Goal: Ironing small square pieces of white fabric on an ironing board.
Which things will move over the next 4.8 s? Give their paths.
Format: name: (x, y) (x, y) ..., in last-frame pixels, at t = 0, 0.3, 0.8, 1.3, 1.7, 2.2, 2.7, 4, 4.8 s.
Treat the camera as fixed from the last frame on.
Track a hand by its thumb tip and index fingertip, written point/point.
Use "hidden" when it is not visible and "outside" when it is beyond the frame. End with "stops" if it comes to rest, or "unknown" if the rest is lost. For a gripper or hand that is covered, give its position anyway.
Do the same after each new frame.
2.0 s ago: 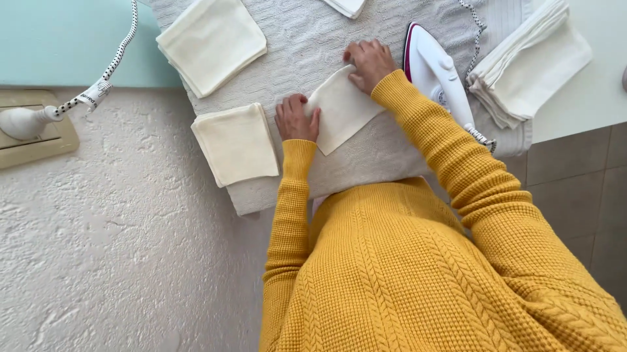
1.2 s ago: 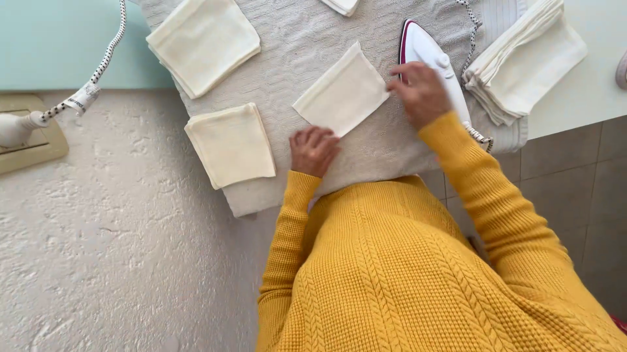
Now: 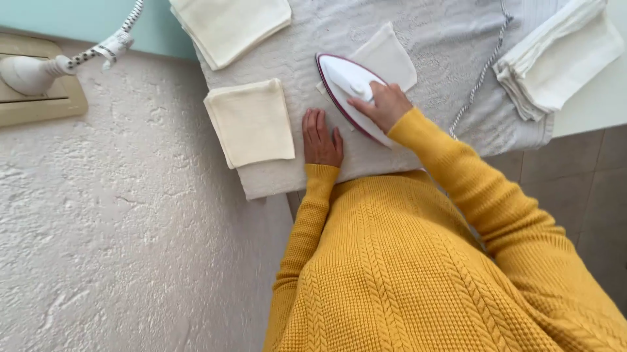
white and magenta iron: (357, 95) (357, 96) (426, 70) (453, 69) (453, 69) (453, 69) (448, 70) (388, 91) (354, 99)
white fabric piece: (380, 64) (380, 64) (380, 64) (388, 68) outside outside outside outside hidden
white fabric piece: (231, 22) (231, 22) (231, 22) (231, 22) (231, 22) (231, 22) (226, 15) (356, 87) (356, 87)
left hand: (335, 128)/(322, 110) (336, 130)/(327, 107) (345, 94)/(324, 73) (360, 77)/(351, 67) outside (306, 5)/outside (258, 8)/(256, 13) (324, 99)/(311, 86) (326, 128)/(316, 107)
right hand: (348, 101)/(370, 96) (350, 101)/(370, 93) (426, 61)/(440, 66) (396, 53)/(382, 28) outside outside (470, 68)/(481, 59) (388, 98)/(401, 90) (352, 107)/(361, 91)

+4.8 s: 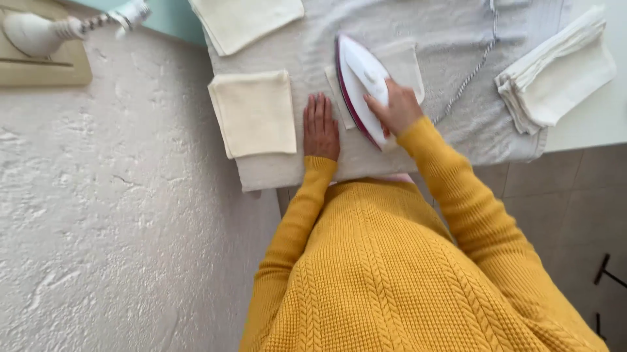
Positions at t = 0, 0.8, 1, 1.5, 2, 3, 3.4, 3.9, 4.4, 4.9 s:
white and magenta iron: (364, 91) (355, 93) (352, 80) (351, 79) (356, 82) (356, 83) (354, 78) (359, 78) (368, 78) (372, 82)
right hand: (365, 97)/(374, 82) (354, 100)/(366, 85) (349, 88)/(361, 83) (349, 85)/(358, 76) (354, 91)/(367, 74) (355, 90)/(368, 78) (353, 83)/(363, 82) (360, 83)/(371, 78) (368, 84)/(381, 77) (373, 86)/(384, 81)

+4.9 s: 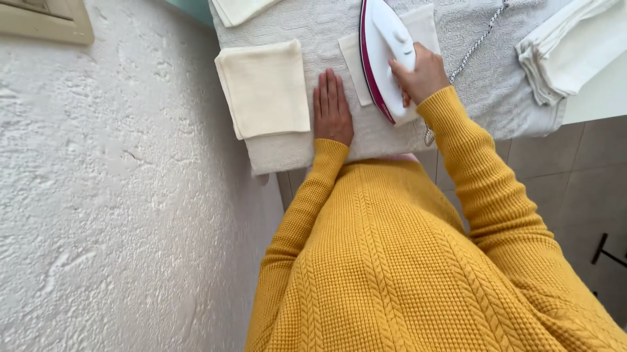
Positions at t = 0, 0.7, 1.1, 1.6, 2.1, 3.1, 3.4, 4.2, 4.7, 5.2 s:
white and magenta iron: (388, 57) (398, 52) (402, 50) (408, 49) (415, 49) (423, 49) (428, 49) (439, 53) (469, 53) (361, 46)
left hand: (339, 101)/(335, 73) (358, 71)/(349, 42) (358, 69)/(350, 37) (358, 63)/(356, 25) (376, 54)/(369, 22) (380, 56)/(380, 24) (380, 57)/(379, 28) (384, 52)/(379, 21) (376, 55)/(371, 22) (347, 99)/(330, 72)
right hand: (391, 59)/(402, 54) (401, 51)/(411, 56) (406, 50)/(417, 46) (411, 51)/(423, 42) (419, 54)/(430, 44) (426, 44)/(434, 53) (432, 48)/(440, 46) (442, 54)/(450, 56) (472, 51)/(475, 58) (360, 54)/(373, 50)

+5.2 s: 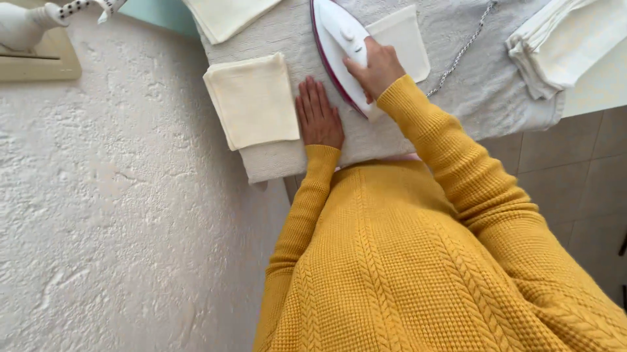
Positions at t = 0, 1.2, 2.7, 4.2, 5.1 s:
white and magenta iron: (345, 52) (356, 60) (374, 53) (395, 53) (405, 49)
left hand: (336, 105)/(316, 80) (336, 107)/(316, 82) (344, 93)/(330, 66) (350, 77)/(337, 48) (352, 77)/(339, 48)
right hand: (344, 60)/(357, 55) (356, 62)/(368, 57) (376, 54)/(388, 51) (396, 54)/(409, 45) (406, 50)/(419, 49)

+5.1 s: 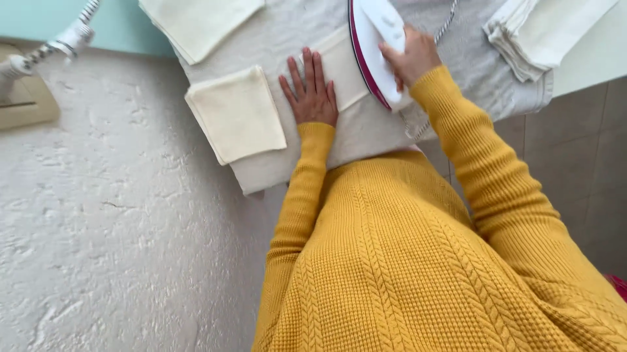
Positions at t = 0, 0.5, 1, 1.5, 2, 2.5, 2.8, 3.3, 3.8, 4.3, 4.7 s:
white and magenta iron: (378, 45) (387, 45) (398, 48) (414, 49) (472, 14) (472, 14) (459, 32) (362, 75) (322, 63) (331, 79) (322, 67)
white fabric piece: (343, 66) (343, 66) (343, 66) (343, 66) (364, 56) (348, 21) (364, 45) stops
left hand: (331, 78)/(313, 50) (329, 75)/(310, 47) (330, 74)/(313, 45) (332, 73)/(311, 47) (333, 64)/(318, 56) (327, 78)/(332, 71) (317, 112)/(332, 105) (314, 110)/(300, 91) stops
right hand: (382, 45)/(395, 42) (389, 43)/(405, 38) (400, 44)/(409, 45) (415, 46)/(423, 49) (376, 45)/outside (376, 32)/(381, 33) (457, 32)/(474, 8) (359, 75)/(380, 74) (317, 64)/(339, 55) (328, 74)/(346, 62) (321, 66)/(343, 66)

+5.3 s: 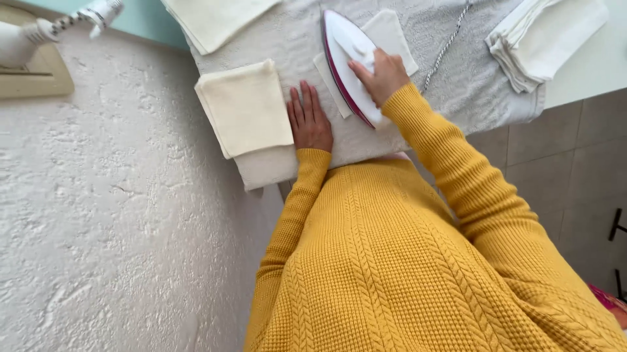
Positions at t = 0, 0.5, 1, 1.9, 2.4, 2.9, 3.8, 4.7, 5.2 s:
white and magenta iron: (354, 67) (362, 58) (374, 49) (401, 45) (406, 44) (442, 45) (469, 25) stops
white fabric piece: (382, 47) (382, 47) (382, 47) (382, 47) (382, 47) (382, 47) (378, 33) outside outside
left hand: (319, 112)/(309, 88) (339, 80)/(321, 52) (340, 80)/(321, 53) (360, 65)/(340, 34) (358, 66)/(338, 36) (349, 69)/(331, 40) (347, 90)/(338, 70) outside outside
right hand: (346, 62)/(365, 68) (359, 54)/(379, 63) (371, 44)/(389, 52) (394, 32)/(409, 43) (401, 30)/(410, 41) (445, 28)/(452, 44) (412, 47)/(415, 43) outside outside

